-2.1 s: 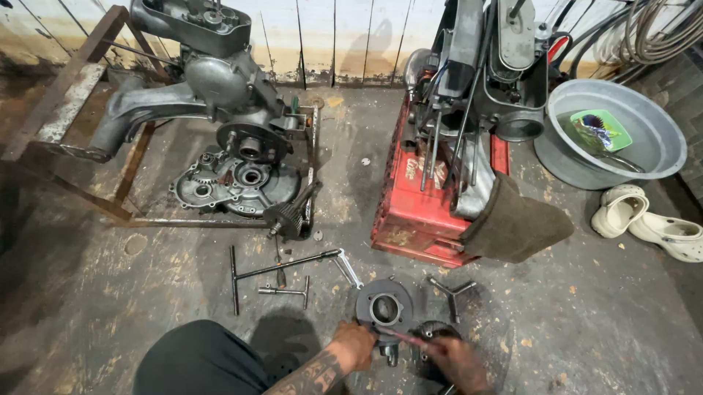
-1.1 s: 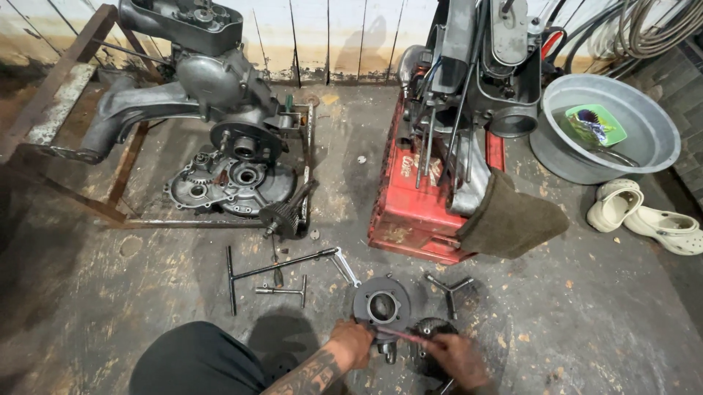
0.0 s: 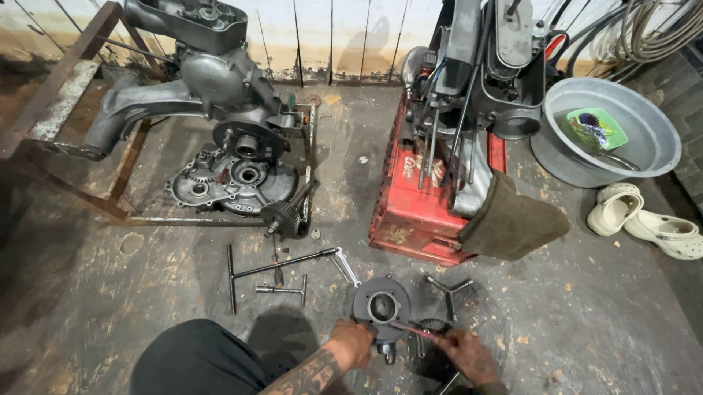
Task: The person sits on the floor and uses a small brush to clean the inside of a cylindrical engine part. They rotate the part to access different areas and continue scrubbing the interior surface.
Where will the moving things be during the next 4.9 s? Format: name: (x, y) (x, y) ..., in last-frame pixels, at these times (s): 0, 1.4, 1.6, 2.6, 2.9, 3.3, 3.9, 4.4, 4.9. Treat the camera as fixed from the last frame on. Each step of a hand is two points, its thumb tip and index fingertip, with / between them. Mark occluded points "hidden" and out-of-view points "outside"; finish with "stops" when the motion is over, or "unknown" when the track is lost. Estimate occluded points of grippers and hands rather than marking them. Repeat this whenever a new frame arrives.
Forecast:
small pink-handled brush: (416, 331) (417, 339) (414, 338) (413, 334) (406, 338) (415, 337) (403, 349) (417, 337) (409, 338)
right hand: (437, 339)/(446, 347) (437, 347)/(442, 354) (432, 346)/(439, 355) (433, 344)/(443, 356) (425, 348)/(432, 350) (435, 344)/(439, 348) (424, 355)/(430, 353) (439, 343)/(443, 346) (427, 344)/(435, 352)

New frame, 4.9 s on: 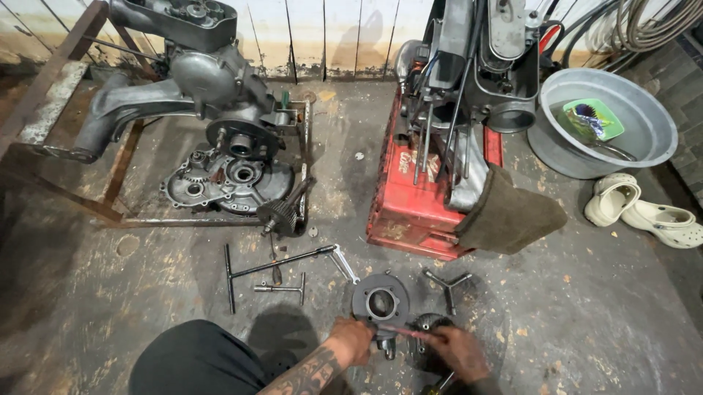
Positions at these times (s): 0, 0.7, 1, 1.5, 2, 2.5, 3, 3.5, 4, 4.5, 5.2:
right hand: (426, 338)/(433, 346) (434, 334)/(441, 338) (431, 338)/(434, 342) (431, 340)/(435, 344) (433, 338)/(437, 341) (430, 340)/(432, 340) (428, 340)/(437, 346) (439, 334)/(443, 334) (426, 340)/(433, 343) (437, 334)/(444, 340) (431, 335)/(437, 329)

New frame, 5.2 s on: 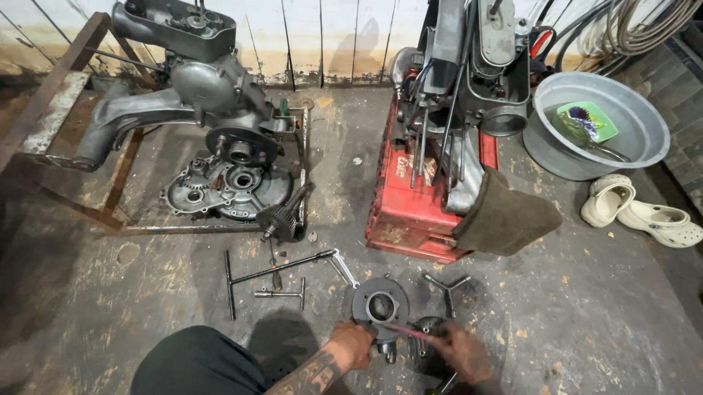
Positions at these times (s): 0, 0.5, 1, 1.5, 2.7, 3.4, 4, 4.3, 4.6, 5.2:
right hand: (429, 338)/(436, 333) (425, 339)/(436, 338) (432, 339)/(436, 342) (425, 342)/(429, 345) (432, 342)/(439, 344) (431, 341)/(434, 345) (437, 338)/(445, 340) (431, 345)/(438, 342) (432, 338)/(440, 338) (421, 348)/(427, 348)

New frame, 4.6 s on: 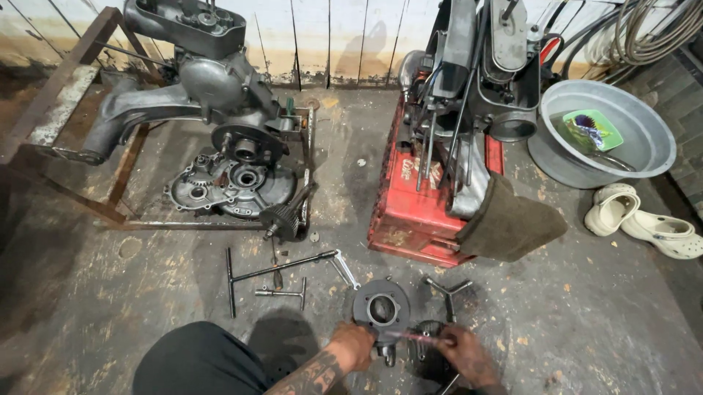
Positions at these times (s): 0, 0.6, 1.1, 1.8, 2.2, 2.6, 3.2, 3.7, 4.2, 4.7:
small pink-handled brush: (415, 337) (404, 343) (413, 336) (412, 338) (416, 337) (410, 340) (415, 336) (402, 344) (414, 334) (405, 343)
right hand: (434, 343)/(442, 343) (422, 352)/(429, 353) (435, 344)/(443, 348) (433, 347)/(438, 348) (434, 345)/(442, 351) (428, 349)/(436, 354) (436, 344)/(443, 347) (419, 354)/(426, 357) (436, 344)/(442, 345) (422, 355)/(432, 358)

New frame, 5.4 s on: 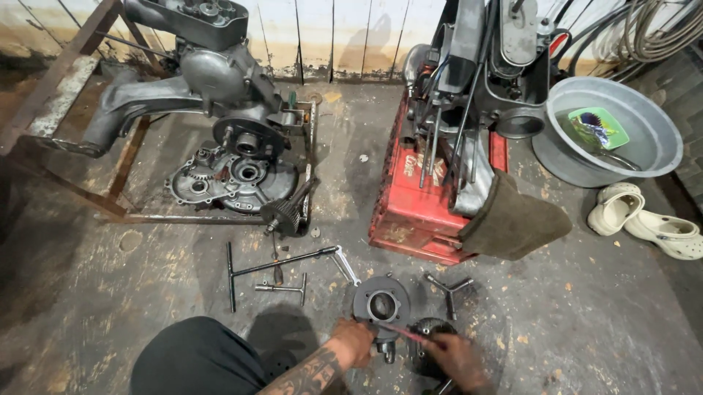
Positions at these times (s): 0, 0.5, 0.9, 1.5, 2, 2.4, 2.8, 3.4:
small pink-handled brush: (406, 334) (400, 341) (400, 345) (402, 336) (409, 333) (409, 329) (408, 328) (417, 321)
left hand: (361, 354)/(362, 341) (360, 354)/(365, 338) (360, 353)/(360, 344) (360, 354)/(361, 343) (361, 353)/(362, 342) (358, 354)/(360, 344) (356, 352)/(356, 342) (348, 363)/(350, 347)
right hand: (426, 345)/(432, 343) (412, 351)/(419, 359) (418, 353)/(419, 355) (422, 348)/(427, 350) (427, 341)/(435, 348) (432, 341)/(439, 345) (428, 339)/(434, 342) (440, 336)/(442, 330)

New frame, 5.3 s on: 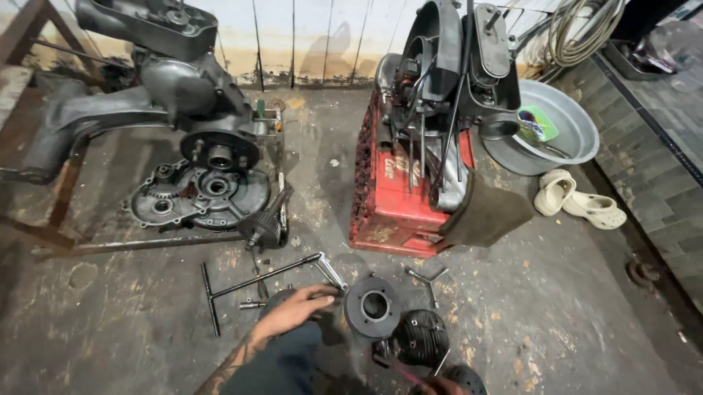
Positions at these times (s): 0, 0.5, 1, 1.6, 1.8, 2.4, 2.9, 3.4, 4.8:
small pink-handled brush: hidden hidden (405, 358) (388, 339) (378, 336) (383, 307) (376, 320) (384, 305) (385, 312)
left hand: (328, 301)/(337, 294) (327, 311)/(336, 307) (322, 311)/(330, 310) (326, 299)/(337, 299) (329, 297)/(337, 296) (329, 296)/(339, 293) (330, 296)/(340, 294) (329, 297)/(338, 293) (329, 297)/(340, 299)

